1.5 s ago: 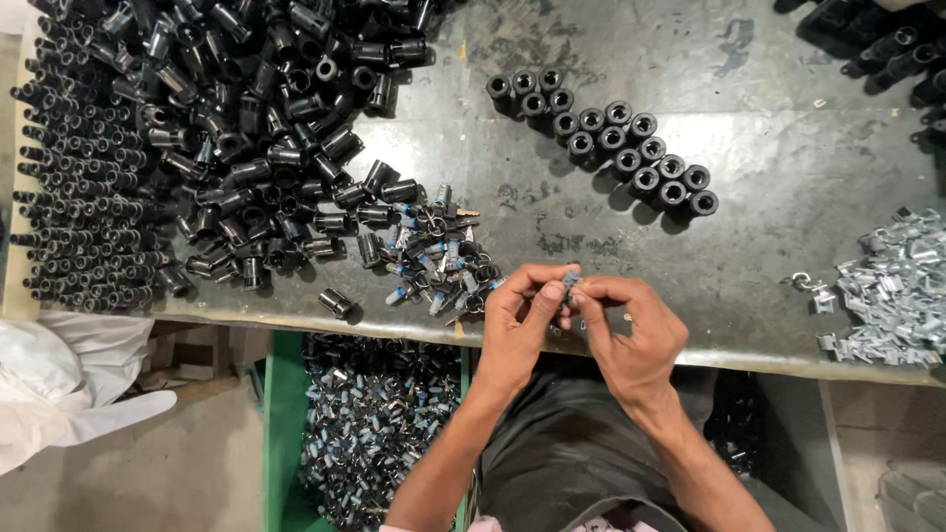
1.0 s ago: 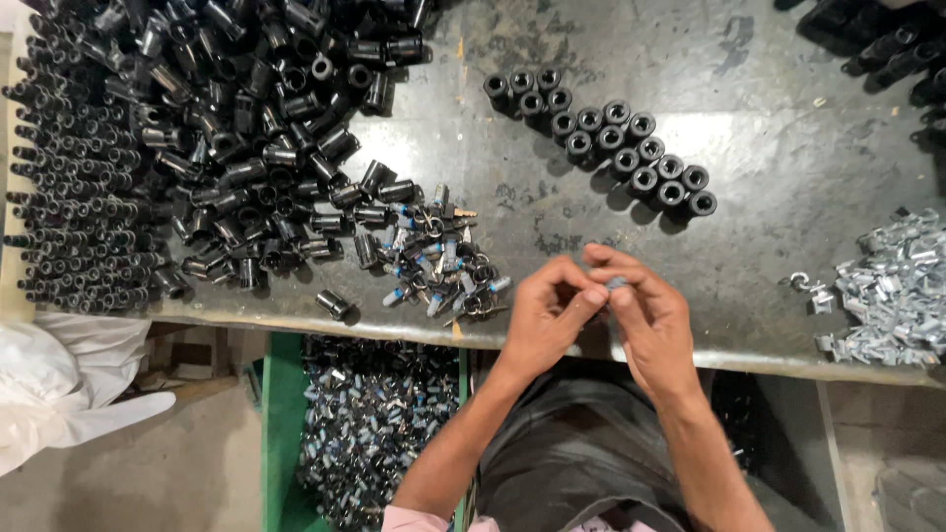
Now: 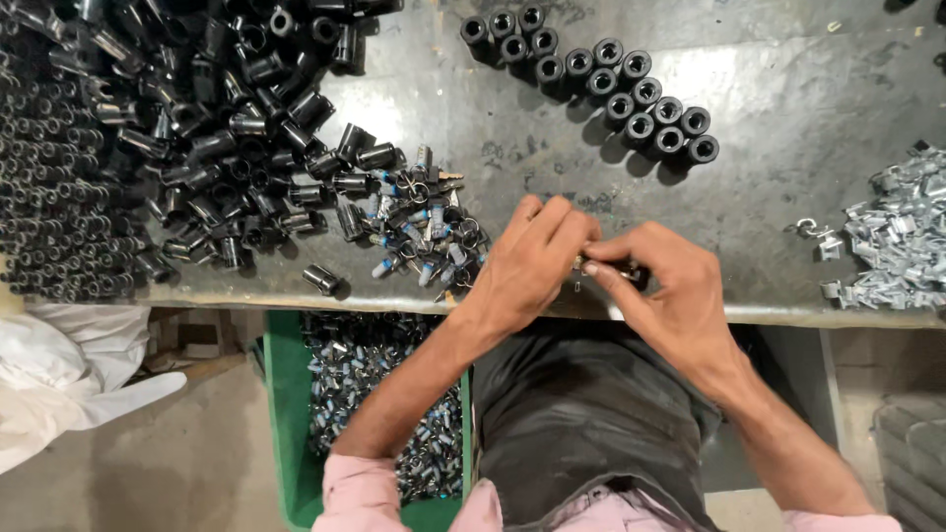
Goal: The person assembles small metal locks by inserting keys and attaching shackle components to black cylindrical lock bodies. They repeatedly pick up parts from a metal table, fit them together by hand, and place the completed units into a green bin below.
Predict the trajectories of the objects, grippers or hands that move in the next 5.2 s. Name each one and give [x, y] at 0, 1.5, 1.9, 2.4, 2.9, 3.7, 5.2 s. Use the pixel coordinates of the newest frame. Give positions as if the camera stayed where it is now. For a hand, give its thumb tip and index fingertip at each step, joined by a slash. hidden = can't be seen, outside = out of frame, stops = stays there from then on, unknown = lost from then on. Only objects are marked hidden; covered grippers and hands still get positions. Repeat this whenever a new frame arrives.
black cylindrical lock body: [639, 130] [639, 130] [639, 130] [639, 130] [646, 180] [620, 261] hidden
grey lock core with key: hidden [532, 236] [587, 268] [638, 274] [674, 241] [642, 267] hidden
left hand: [576, 253]/[592, 235] [516, 231]/[535, 223] [569, 268]/[587, 263] [623, 274]/[627, 275] [640, 203]/[643, 177] [596, 277]/[615, 236] [576, 266]/[583, 250]
right hand: [606, 273]/[608, 251] [619, 298]/[623, 290] [610, 270]/[623, 259] [639, 272]/[622, 256] [685, 253]/[667, 218] [616, 284]/[634, 264] [605, 267]/[623, 257]

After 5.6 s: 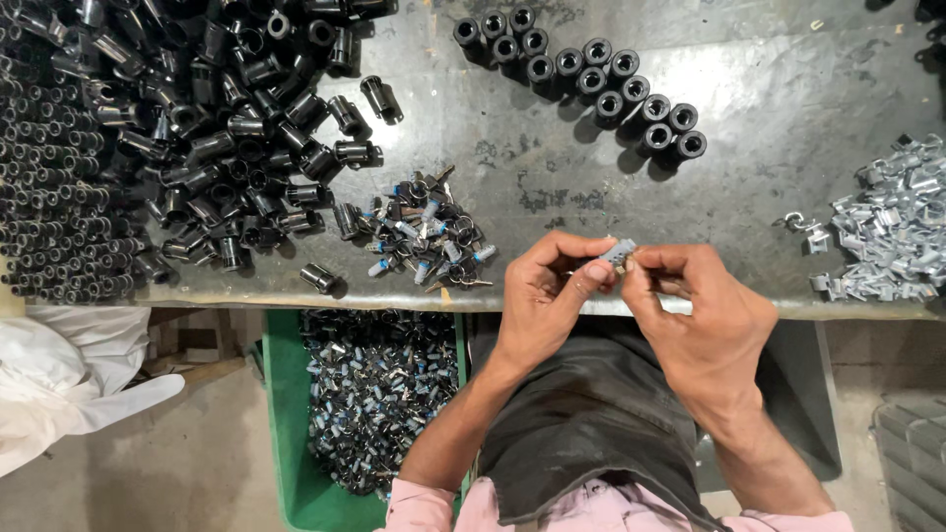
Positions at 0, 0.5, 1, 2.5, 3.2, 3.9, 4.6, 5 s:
black cylindrical lock body: [540, 71] [540, 71] [585, 227] hidden hidden hidden hidden hidden
grey lock core with key: [618, 254] [696, 250] [622, 243] hidden hidden hidden hidden hidden
grey lock core with key: hidden hidden hidden [430, 191] [534, 276] [581, 323] [617, 358] [573, 293]
left hand: [600, 266]/[607, 245] [587, 143]/[570, 125] [603, 225]/[589, 193] [438, 199]/[423, 187] [546, 271]/[558, 276] [615, 315]/[617, 299] [623, 364]/[623, 347] [561, 302]/[570, 276]
right hand: [632, 271]/[655, 260] [693, 264]/[674, 248] [634, 258]/[627, 225] [579, 318]/[583, 269] [582, 321]/[587, 303] [620, 303]/[620, 293] [633, 306]/[631, 294] [605, 311]/[617, 305]

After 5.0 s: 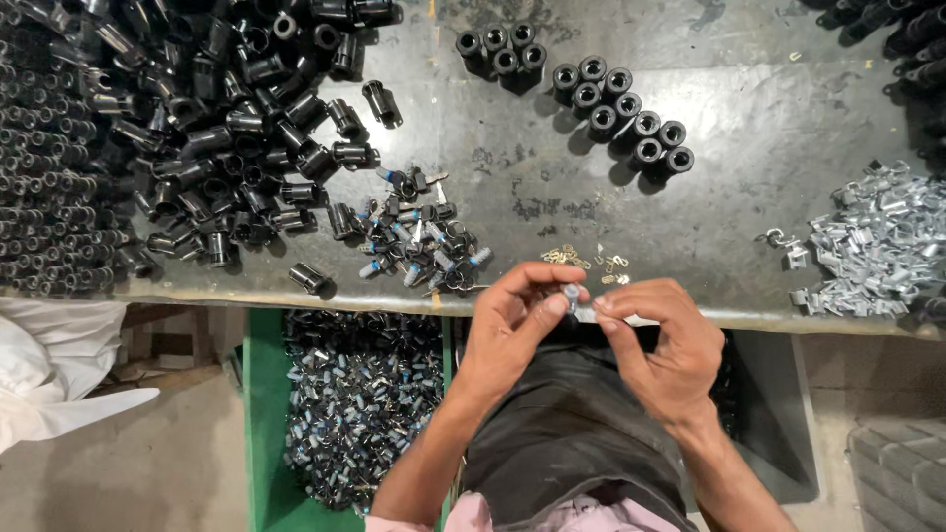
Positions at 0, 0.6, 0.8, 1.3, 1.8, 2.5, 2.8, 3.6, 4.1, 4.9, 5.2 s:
black cylindrical lock body: [469, 46] [469, 46] [469, 46] [469, 46] [459, 81] hidden hidden hidden hidden hidden hidden
black cylindrical lock body: [504, 64] [504, 64] [504, 64] [504, 64] [504, 64] [504, 64] [504, 64] [504, 64] [504, 64] [504, 64] [512, 90]
grey lock core with key: [572, 296] [549, 266] [562, 270] [596, 284] [617, 244] [584, 271] [601, 285] hidden hidden hidden hidden
grey lock core with key: hidden hidden hidden hidden hidden hidden hidden [400, 157] [485, 215] [591, 252] [654, 246]
left hand: [561, 304]/[569, 278] [544, 273]/[562, 254] [551, 273]/[573, 260] [575, 274]/[580, 286] [483, 79]/[455, 58] [537, 260]/[545, 239] [565, 284]/[571, 259] [403, 152]/[394, 149] [482, 221]/[489, 198] [576, 264]/[573, 258] [531, 103]/[510, 79]
right hand: [603, 314]/[616, 307] [580, 279]/[599, 279] [573, 268]/[596, 269] [599, 271]/[583, 261] [618, 236]/[600, 227] [560, 277]/[569, 265] [579, 292]/[593, 272] [570, 320]/[571, 273] [577, 328]/[575, 303] [600, 257]/[590, 240] [660, 250]/[638, 237]

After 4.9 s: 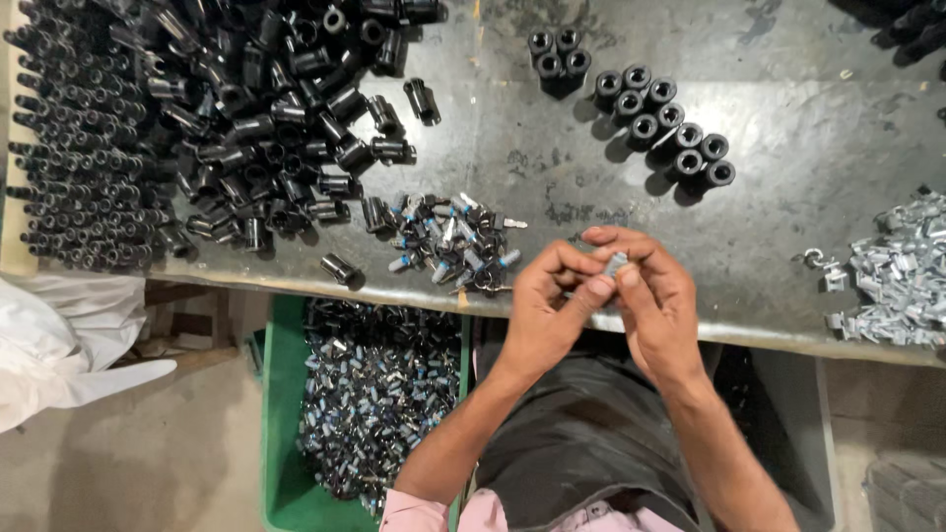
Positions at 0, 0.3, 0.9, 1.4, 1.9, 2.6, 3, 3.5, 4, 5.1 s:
black cylindrical lock body: [548, 68] [546, 102] [542, 136] [580, 257] [572, 279] hidden hidden hidden hidden hidden
grey lock core with key: [615, 266] [679, 264] [639, 256] [609, 264] [600, 291] [642, 329] [629, 349] hidden hidden hidden
grey lock core with key: hidden hidden hidden hidden hidden hidden hidden hidden [525, 252] [681, 262]
left hand: [600, 276]/[596, 270] [561, 116]/[543, 91] [547, 152]/[539, 126] [593, 262]/[580, 230] [575, 287]/[586, 248] [590, 317]/[590, 304] [597, 337]/[599, 318] [479, 191]/[448, 189] [528, 267]/[532, 241] [559, 111]/[528, 82]
right hand: [624, 271]/[614, 254] [685, 268]/[663, 253] [640, 259]/[626, 248] [624, 277]/[610, 244] [610, 308]/[613, 289] [599, 341]/[615, 327] [610, 363]/[620, 345] [659, 361]/[659, 320] [603, 341]/[598, 326] [678, 265]/[648, 256]

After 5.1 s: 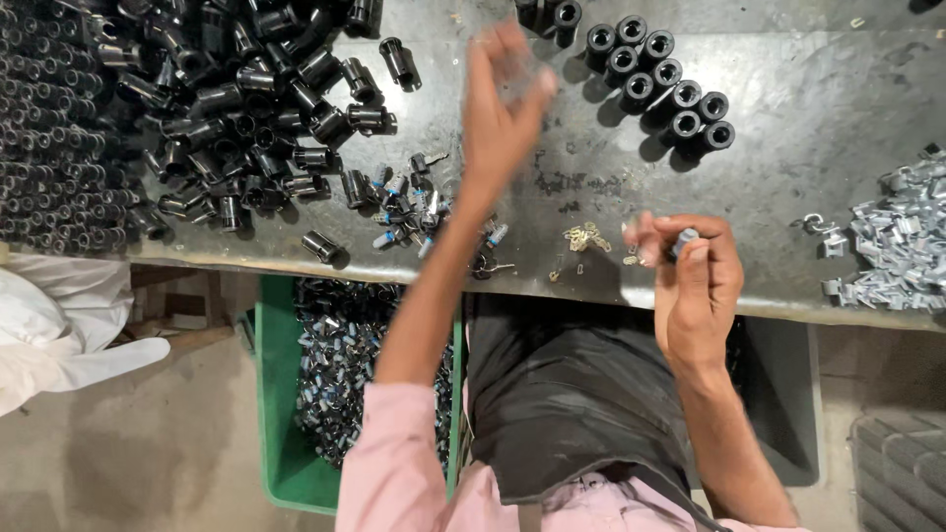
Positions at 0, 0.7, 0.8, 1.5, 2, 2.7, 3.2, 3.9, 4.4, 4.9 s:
black cylindrical lock body: [528, 10] [566, 239] [563, 246] [592, 269] hidden hidden hidden hidden hidden hidden
grey lock core with key: [686, 241] [587, 241] [598, 252] [616, 278] [629, 309] hidden hidden hidden hidden hidden
grey lock core with key: hidden hidden hidden hidden hidden [480, 166] [553, 253] [584, 264] [613, 268] [657, 256]
left hand: [555, 79]/[520, 47] [566, 241]/[595, 214] [561, 235]/[588, 212] [573, 268]/[590, 241] [605, 321]/[614, 255] [492, 172]/[477, 164] [542, 256]/[556, 248] [567, 274]/[577, 259] [593, 275]/[593, 268] [568, 56]/[562, 32]
right hand: [683, 244]/[651, 235] [587, 259]/[588, 234] [584, 264]/[587, 242] [586, 286]/[604, 251] [625, 291]/[629, 277] [593, 312]/[608, 256] [600, 312]/[602, 282] [608, 266]/[615, 253] [615, 267]/[607, 245] [663, 256]/[642, 247]

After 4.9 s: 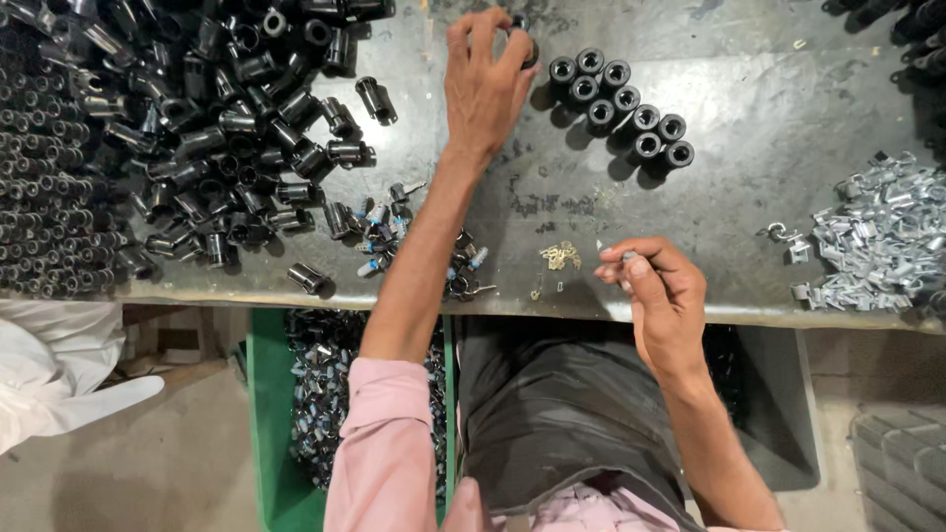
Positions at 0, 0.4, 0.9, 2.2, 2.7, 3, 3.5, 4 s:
black cylindrical lock body: [526, 52] [565, 256] hidden hidden hidden hidden hidden hidden
black cylindrical lock body: [600, 114] [600, 114] [600, 114] [600, 114] [600, 114] [600, 114] [600, 114] [592, 236]
grey lock core with key: [630, 262] [597, 254] [598, 286] hidden hidden hidden hidden hidden
grey lock core with key: hidden hidden hidden [441, 241] [505, 277] [539, 275] [669, 250] [619, 240]
left hand: [535, 77]/[526, 56] [578, 265]/[570, 225] [547, 271]/[558, 247] [453, 250]/[459, 228] [492, 278]/[505, 270] [522, 280]/[535, 271] [603, 174]/[593, 146] [590, 256]/[603, 221]
right hand: [635, 262]/[615, 254] [612, 269]/[604, 243] [570, 294]/[575, 278] [519, 312]/[530, 259] [549, 287]/[541, 274] [554, 279]/[565, 269] [672, 264]/[655, 247] [624, 255]/[626, 223]

